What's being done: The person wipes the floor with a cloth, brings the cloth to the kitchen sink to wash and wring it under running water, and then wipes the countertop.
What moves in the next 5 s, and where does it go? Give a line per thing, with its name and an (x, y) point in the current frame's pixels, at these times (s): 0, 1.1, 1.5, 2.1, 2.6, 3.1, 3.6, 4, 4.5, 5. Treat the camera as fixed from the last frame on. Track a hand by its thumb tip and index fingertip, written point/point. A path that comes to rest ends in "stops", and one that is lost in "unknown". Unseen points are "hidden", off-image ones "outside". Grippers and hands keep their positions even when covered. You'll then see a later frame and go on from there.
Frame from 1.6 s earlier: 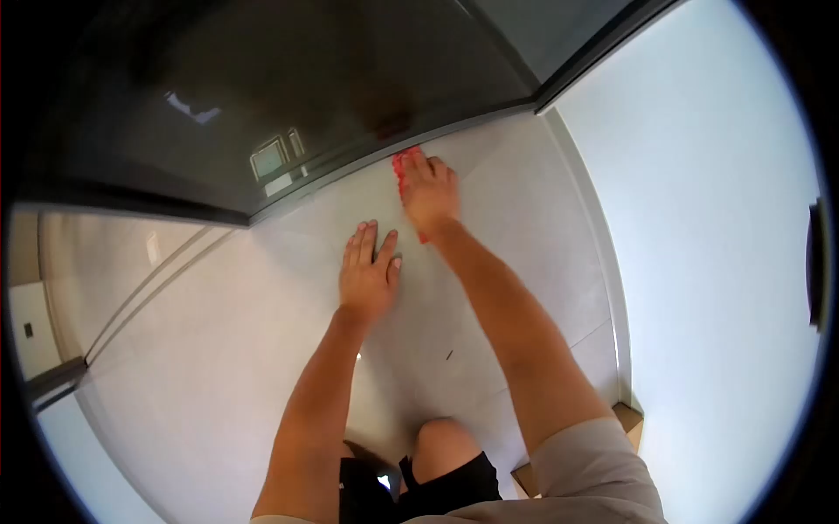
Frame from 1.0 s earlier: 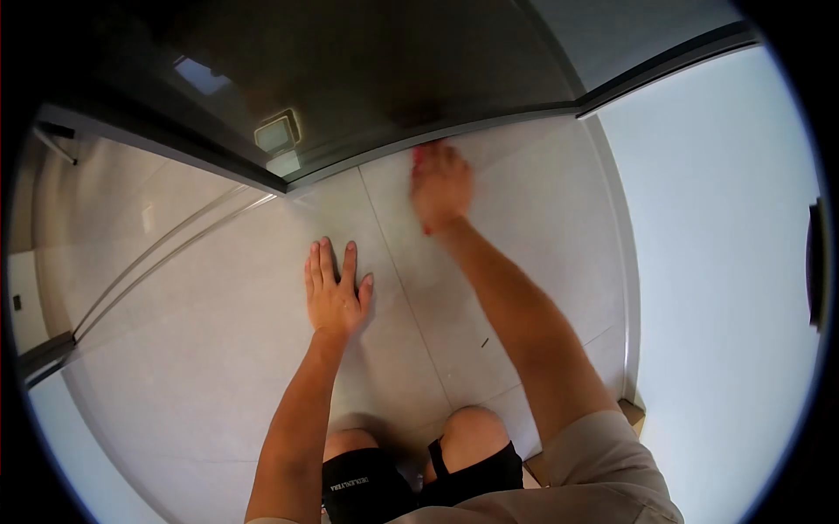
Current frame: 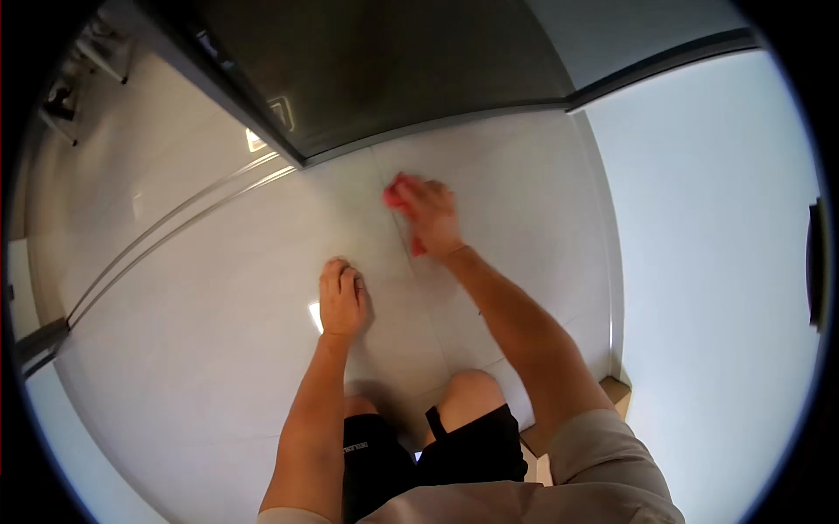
red cloth: (401, 200) (506, 213) (543, 258) (467, 278) (447, 297) (468, 343) (506, 358) (397, 295) (406, 265) (414, 363)
left hand: (357, 285)/(355, 272) (394, 273)/(380, 250) (392, 274)/(379, 251) (397, 277)/(383, 254) (393, 276)/(382, 256) (376, 326)/(383, 306) (372, 323)/(379, 304) (373, 323)/(379, 301) (371, 325)/(376, 302) (370, 340)/(381, 319)
right hand: (414, 207)/(400, 187) (507, 231)/(511, 210) (543, 258)/(546, 244) (465, 292)/(473, 271) (452, 310)/(460, 293) (460, 349)/(473, 335) (514, 353)/(522, 343) (409, 303)/(413, 283) (415, 273)/(412, 255) (444, 361)/(446, 349)

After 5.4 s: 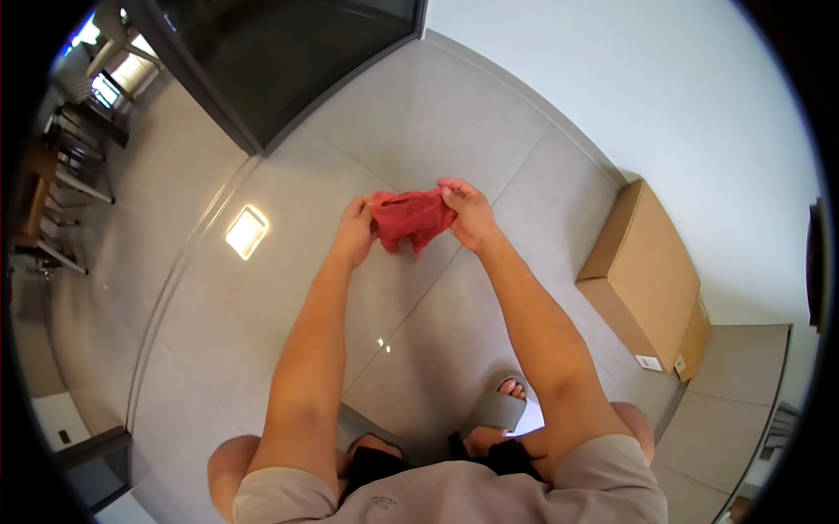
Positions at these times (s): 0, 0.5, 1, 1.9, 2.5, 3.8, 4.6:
red cloth: (412, 216) (415, 204) (416, 224) (413, 229) (434, 227) (438, 167) (434, 228)
left hand: (372, 198)/(382, 202) (351, 175)/(361, 178) (377, 257)/(382, 228) (410, 288)/(415, 282) (420, 257)/(425, 251) (386, 138)/(390, 126) (383, 217)/(384, 207)
right hand: (442, 188)/(436, 183) (466, 170)/(460, 166) (449, 258)/(437, 251) (460, 230)/(463, 235) (498, 240)/(503, 238) (503, 173)/(508, 155) (481, 244)/(480, 235)

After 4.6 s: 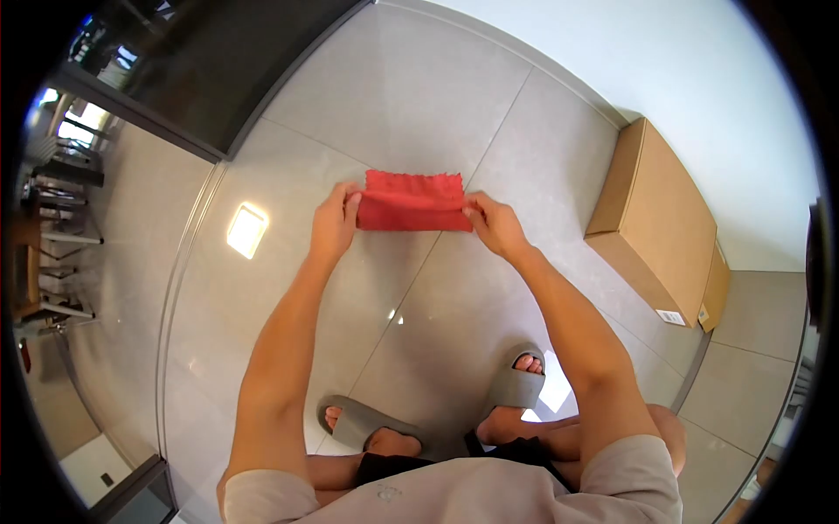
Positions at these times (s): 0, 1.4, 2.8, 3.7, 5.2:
red cloth: (413, 203) (467, 173) (537, 153) (433, 182) (496, 122)
left hand: (355, 201)/(354, 189) (311, 220)/(304, 203) (329, 193)/(312, 181) stops
right hand: (469, 212)/(468, 202) (436, 183)/(467, 168) (507, 145)/(543, 148) (403, 210)/(434, 180) (493, 127)/(495, 117)

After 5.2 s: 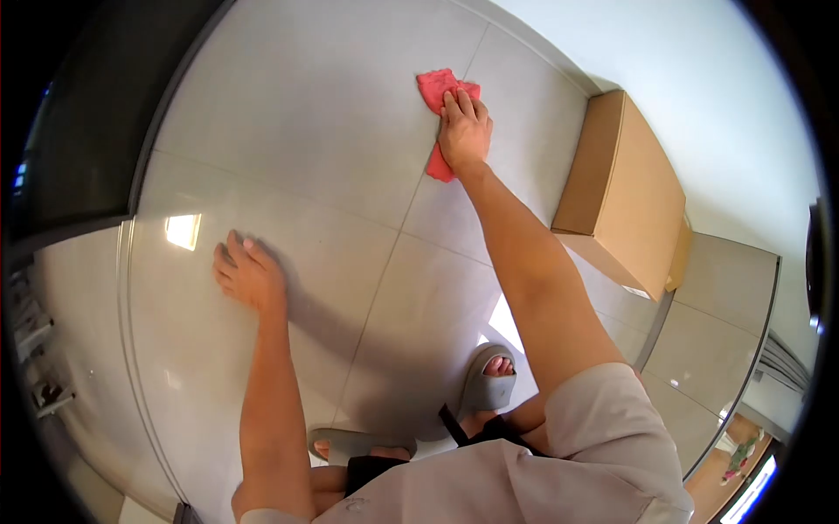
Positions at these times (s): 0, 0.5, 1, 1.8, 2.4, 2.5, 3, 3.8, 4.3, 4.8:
red cloth: (446, 107) (368, 243) (430, 251) (259, 216) (295, 186) (256, 179) (220, 213) (197, 180) (177, 172) (182, 172)
left hand: (249, 242)/(230, 234) (254, 241)/(232, 232) (253, 241)/(232, 231) (192, 333)/(177, 321) (189, 336)/(175, 324) (189, 335)/(176, 323) (189, 338)/(174, 326) (168, 305)/(155, 297) stops
right hand: (442, 115)/(444, 100) (393, 256)/(379, 232) (421, 265)/(439, 243) (264, 234)/(264, 206) (290, 195)/(298, 166) (254, 194)/(262, 162) (234, 222)/(215, 202) (209, 183)/(192, 171) (188, 174)/(174, 166) (194, 175)/(175, 166)

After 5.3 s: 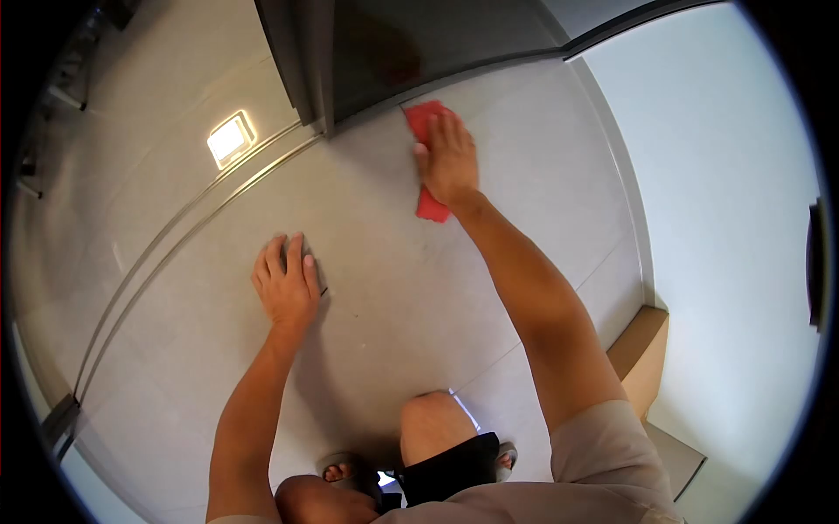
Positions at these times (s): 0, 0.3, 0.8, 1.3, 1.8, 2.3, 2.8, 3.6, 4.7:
red cloth: (427, 136) (320, 222) (355, 243) (346, 249) (233, 310) (432, 293) (313, 357) (372, 376) (491, 346)
left hand: (305, 258)/(298, 236) (296, 260)/(288, 239) (277, 273)/(272, 247) (233, 339)/(224, 321) (232, 342)/(222, 321) (232, 344)/(222, 326) (236, 341)/(227, 322) (282, 507)/(266, 495) (347, 449)/(344, 443)
right hand: (417, 148)/(433, 121) (342, 228)/(322, 211) (363, 256)/(363, 224) (352, 244)/(353, 216) (251, 306)/(227, 293) (434, 294)/(430, 272) (337, 364)/(318, 346) (373, 388)/(367, 366) (490, 376)/(488, 373)

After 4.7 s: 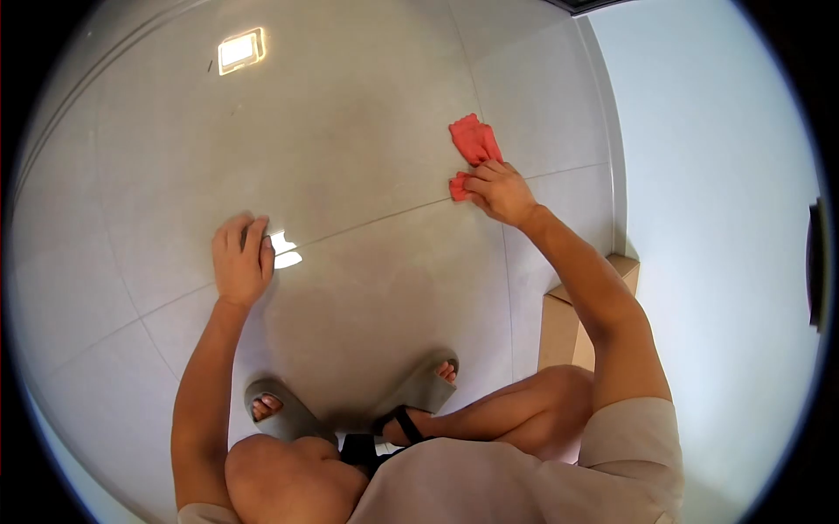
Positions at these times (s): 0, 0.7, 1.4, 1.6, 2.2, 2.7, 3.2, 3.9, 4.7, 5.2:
red cloth: (475, 151) (475, 155) (433, 178) (400, 179) (415, 175) (385, 183) (315, 144) (272, 121) (227, 104) (237, 188)
left hand: (262, 240)/(263, 221) (261, 243)/(262, 224) (259, 243)/(261, 224) (250, 251)/(253, 231) (199, 268)/(194, 251) (197, 269)/(194, 252) (202, 270)/(199, 250) (202, 271)/(200, 246) (173, 215)/(164, 195) (166, 224)/(159, 204)
right hand: (465, 196)/(464, 190) (460, 197)/(459, 193) (396, 218)/(396, 213) (374, 226)/(374, 219) (388, 222)/(387, 215) (364, 226)/(363, 211) (309, 166)/(324, 139) (280, 118)/(288, 112) (244, 110)/(242, 79) (260, 192)/(244, 167)

